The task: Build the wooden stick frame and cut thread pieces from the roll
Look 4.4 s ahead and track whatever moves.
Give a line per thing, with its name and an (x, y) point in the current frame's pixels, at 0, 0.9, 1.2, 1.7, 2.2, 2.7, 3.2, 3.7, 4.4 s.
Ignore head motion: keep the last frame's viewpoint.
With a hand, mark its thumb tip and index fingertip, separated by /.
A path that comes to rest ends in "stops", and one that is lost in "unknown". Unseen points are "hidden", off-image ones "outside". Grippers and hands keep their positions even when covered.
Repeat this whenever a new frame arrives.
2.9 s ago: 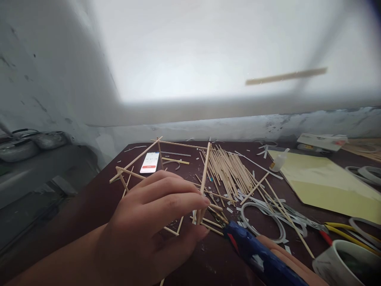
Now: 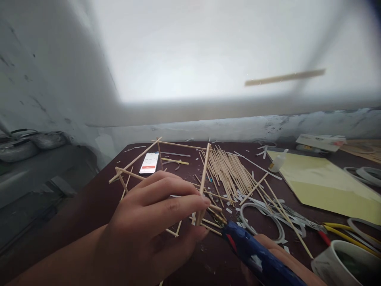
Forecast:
blue hot glue gun: hidden hidden hidden (267, 203) (238, 199) (241, 209) (264, 217) stops
wooden stick frame: (166, 181) (165, 181) (165, 182) (165, 182) (160, 188) (145, 193) (153, 188) (158, 183) (160, 181)
left hand: (199, 217)/(212, 204) (197, 219)/(213, 202) (197, 220)/(216, 202) (198, 217)/(222, 202) (196, 216)/(219, 206) (195, 225)/(213, 213) (194, 221)/(208, 205) (193, 217)/(206, 203) (194, 218)/(208, 202)

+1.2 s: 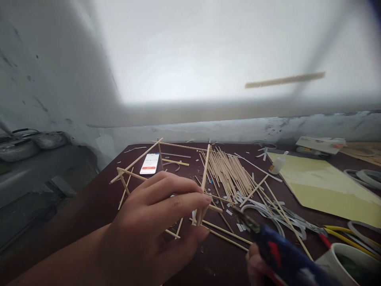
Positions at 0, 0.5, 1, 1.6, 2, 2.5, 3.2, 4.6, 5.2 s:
blue hot glue gun: hidden (267, 204) (238, 200) (241, 211) (264, 218) stops
wooden stick frame: (166, 183) (166, 183) (161, 189) (146, 194) (154, 188) (160, 184) stops
left hand: (198, 221)/(217, 203) (199, 218)/(222, 203) (197, 217)/(219, 207) (196, 226)/(214, 214) (195, 222)/(209, 206) (194, 218)/(207, 204) (194, 219)/(209, 203) (194, 220)/(210, 208) (195, 220)/(211, 207)

